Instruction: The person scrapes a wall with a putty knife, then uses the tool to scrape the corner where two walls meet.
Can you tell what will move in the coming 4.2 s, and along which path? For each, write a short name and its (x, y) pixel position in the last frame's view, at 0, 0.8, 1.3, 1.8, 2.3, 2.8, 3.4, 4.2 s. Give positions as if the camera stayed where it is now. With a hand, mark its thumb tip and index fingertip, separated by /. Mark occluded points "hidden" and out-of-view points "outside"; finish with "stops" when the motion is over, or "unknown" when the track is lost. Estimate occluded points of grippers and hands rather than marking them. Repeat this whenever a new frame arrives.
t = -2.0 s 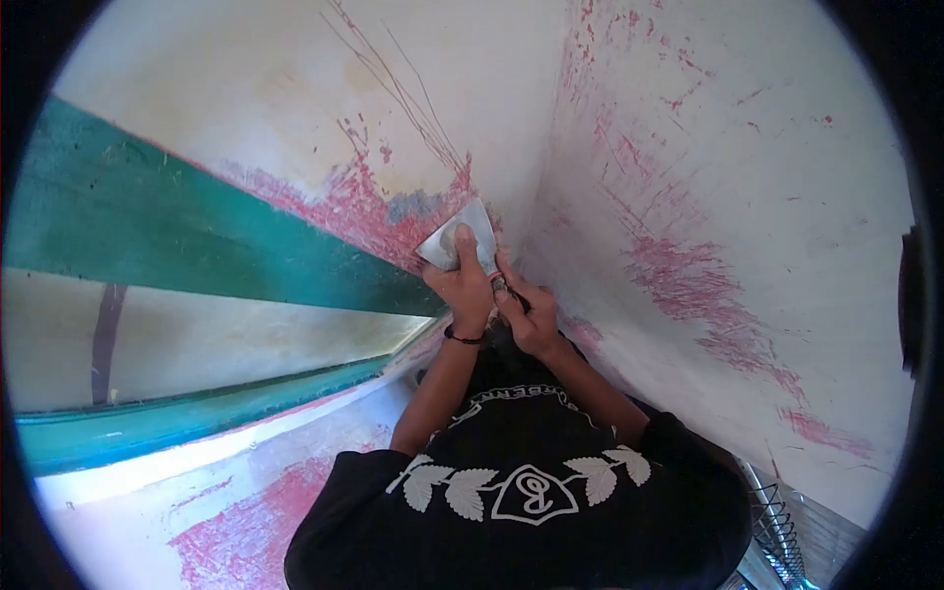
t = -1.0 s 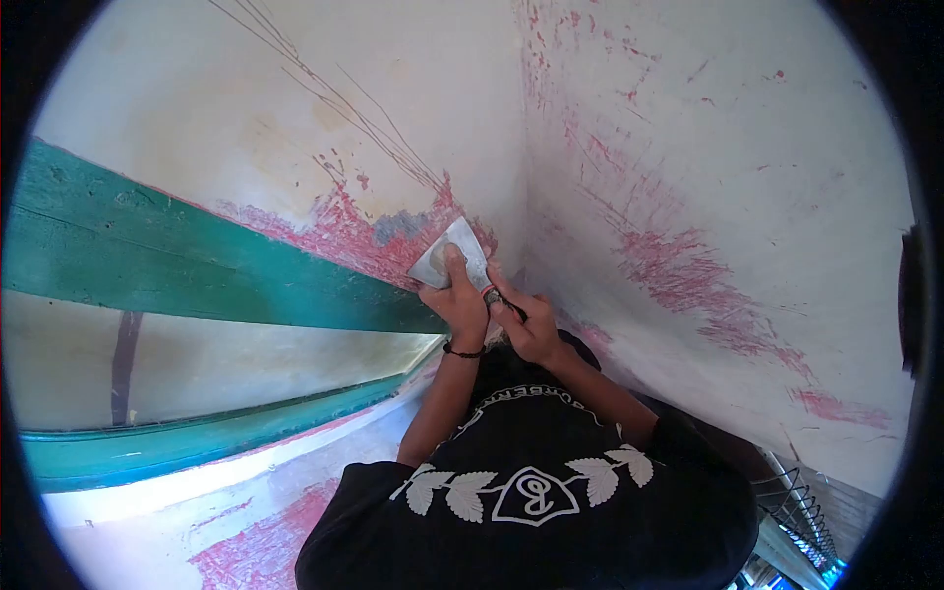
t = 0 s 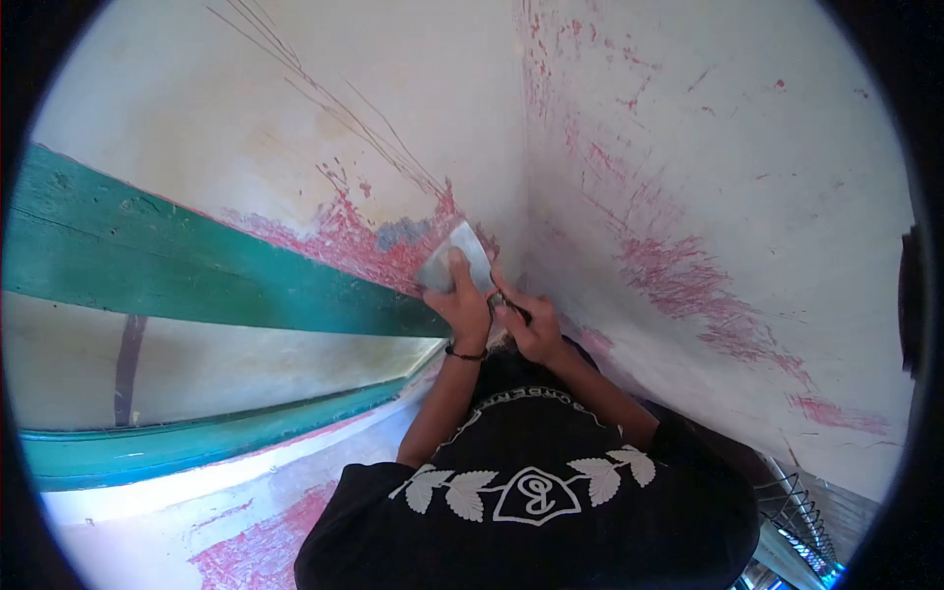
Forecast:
left hand: (460, 249)/(468, 252) (452, 243)/(471, 245) (452, 256)/(463, 259) (456, 252)/(469, 254) (454, 246)/(470, 251) (452, 261)/(467, 264) (446, 266)/(456, 267) (448, 246)/(461, 250)
right hand: (502, 308)/(498, 274) (500, 303)/(495, 268) (499, 312)/(495, 278) (503, 312)/(497, 277) (500, 310)/(494, 278) (503, 318)/(495, 286) (494, 328)/(491, 291) (497, 312)/(493, 273)

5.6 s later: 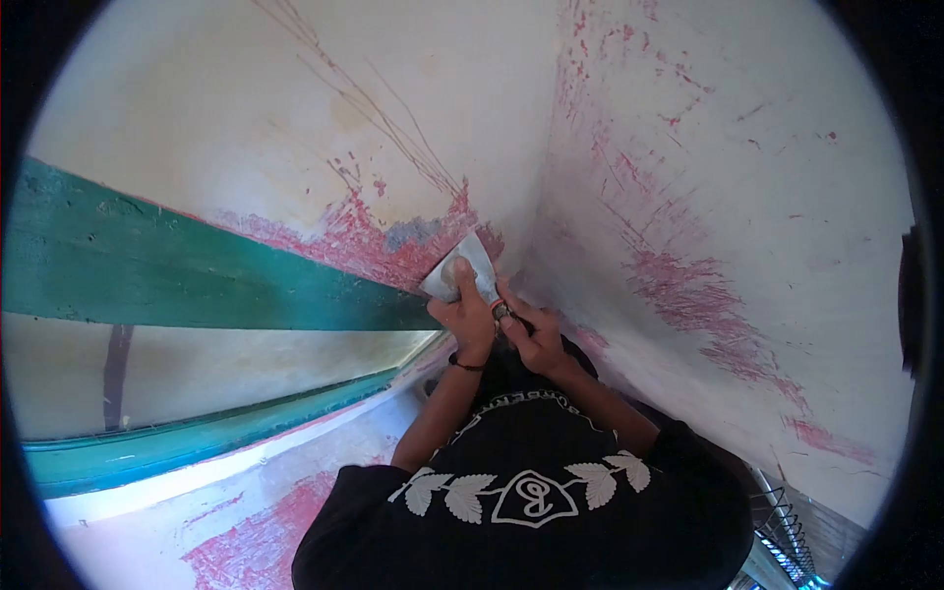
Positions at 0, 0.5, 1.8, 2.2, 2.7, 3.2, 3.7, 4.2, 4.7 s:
metal putty knife with red and black handle: (476, 282) (475, 275) (474, 286) (474, 285) (475, 290) (479, 286) (478, 289) (481, 285) (480, 253)
left hand: (463, 258)/(473, 262) (462, 252)/(479, 254) (462, 264)/(473, 265) (459, 261)/(472, 263) (460, 267)/(476, 270) (466, 264)/(478, 265) (465, 262)/(478, 263) (462, 255)/(468, 252) (467, 226)/(480, 228)
right hand: (509, 318)/(503, 283) (507, 317)/(502, 279) (507, 318)/(503, 281) (507, 322)/(498, 285) (507, 324)/(500, 288) (511, 324)/(504, 288) (510, 319)/(502, 286) (510, 319)/(504, 282) (507, 303)/(511, 255)

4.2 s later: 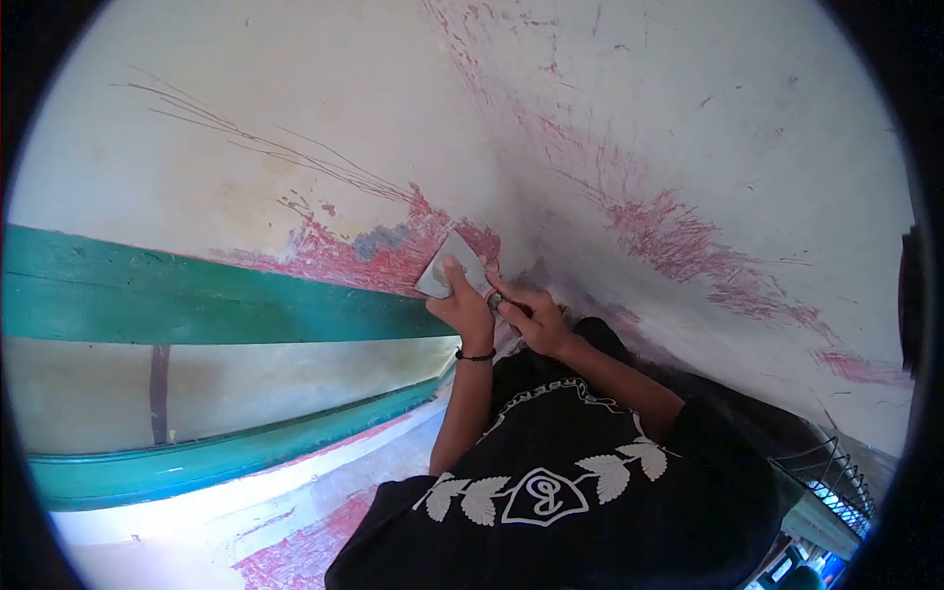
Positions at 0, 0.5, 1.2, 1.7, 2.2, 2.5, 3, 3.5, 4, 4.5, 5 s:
metal putty knife with red and black handle: (469, 277) (456, 247) (465, 253) (464, 253) (472, 257) (469, 257) (478, 253) (475, 259) stops
left hand: (444, 253)/(453, 250) (433, 226)/(451, 225) (439, 232)/(462, 230) (439, 231)/(457, 231) (447, 235)/(463, 232) (445, 233)/(464, 230) (452, 237)/(472, 234) (447, 235)/(464, 232) (457, 240)/(472, 236) stops
right hand: (503, 303)/(491, 270) (494, 288)/(486, 243) (501, 292)/(493, 247) (502, 295)/(492, 249) (518, 294)/(505, 255) (513, 291)/(503, 253) (521, 286)/(510, 251) (518, 298)/(507, 264) stops

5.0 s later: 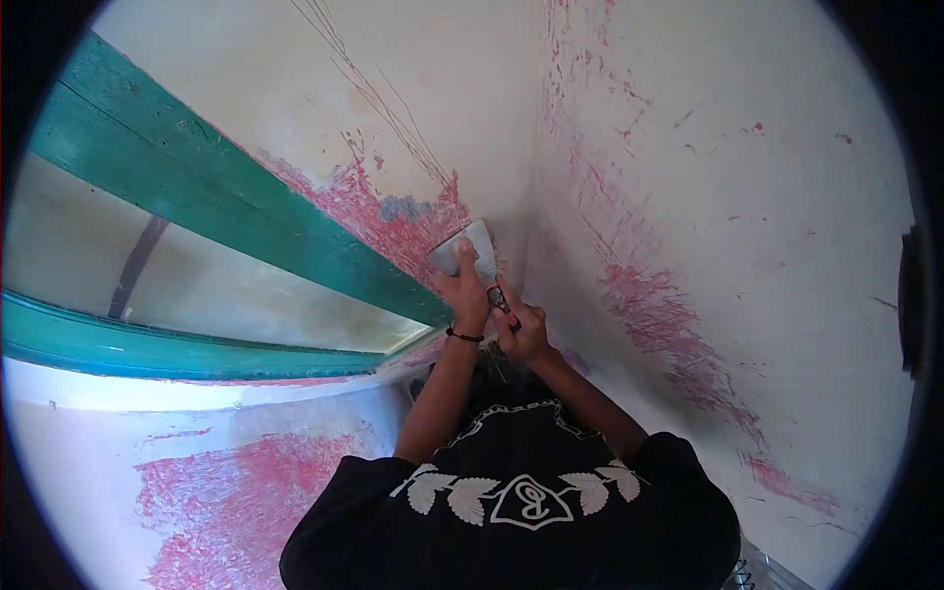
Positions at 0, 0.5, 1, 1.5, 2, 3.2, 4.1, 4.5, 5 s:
metal putty knife with red and black handle: (476, 267) (478, 267) (477, 255) (475, 253) (475, 259) (474, 266) (476, 245) (475, 264) (482, 225)
left hand: (468, 240)/(482, 243) (468, 241)/(481, 249) (464, 227)/(481, 234) (464, 229)/(478, 236) (464, 229)/(480, 234) (465, 237)/(469, 241) (465, 212)/(477, 223) (460, 242)/(467, 246) (471, 200)/(479, 210)
right hand: (499, 312)/(501, 279) (500, 307)/(504, 276) (500, 298)/(504, 263) (501, 297)/(503, 261) (499, 303)/(501, 270) (497, 308)/(498, 276) (498, 291)/(502, 257) (501, 307)/(501, 274) (506, 273)/(508, 239)

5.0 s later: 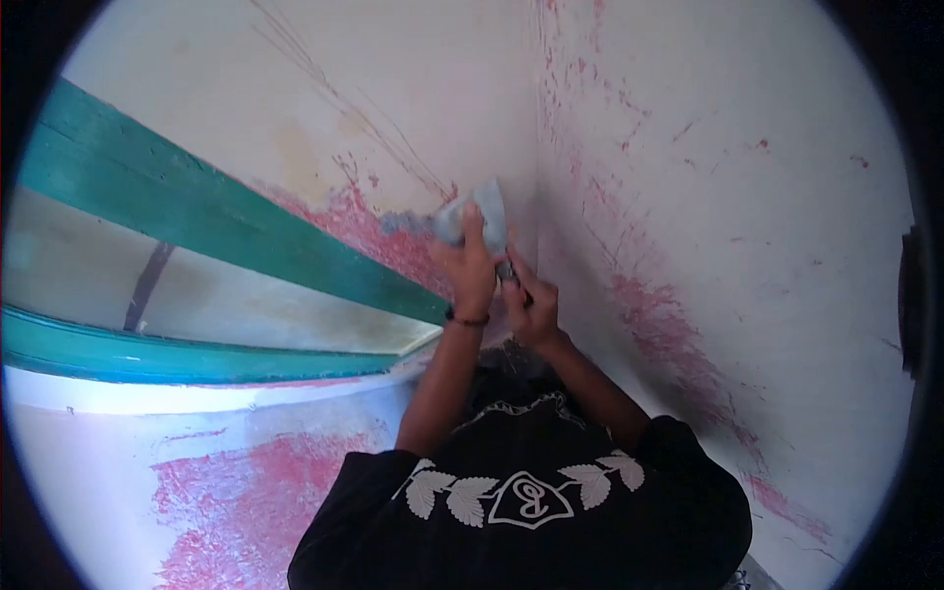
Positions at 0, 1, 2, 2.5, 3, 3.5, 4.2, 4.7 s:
metal putty knife with red and black handle: (485, 235) (483, 262) (482, 274) (482, 254) (486, 266) (486, 266) (486, 271) (480, 261)
left hand: (473, 210)/(482, 219) (468, 238)/(478, 241) (469, 246)/(481, 256) (468, 226)/(481, 236) (472, 242)/(485, 249) (475, 239)/(486, 245) (471, 247)/(484, 256) (465, 236)/(481, 242)
right hand: (510, 282)/(512, 248) (510, 305)/(511, 272) (507, 314)/(508, 284) (507, 297)/(510, 264) (509, 308)/(511, 278) (510, 307)/(513, 276) (511, 310)/(512, 279) (506, 300)/(508, 268)

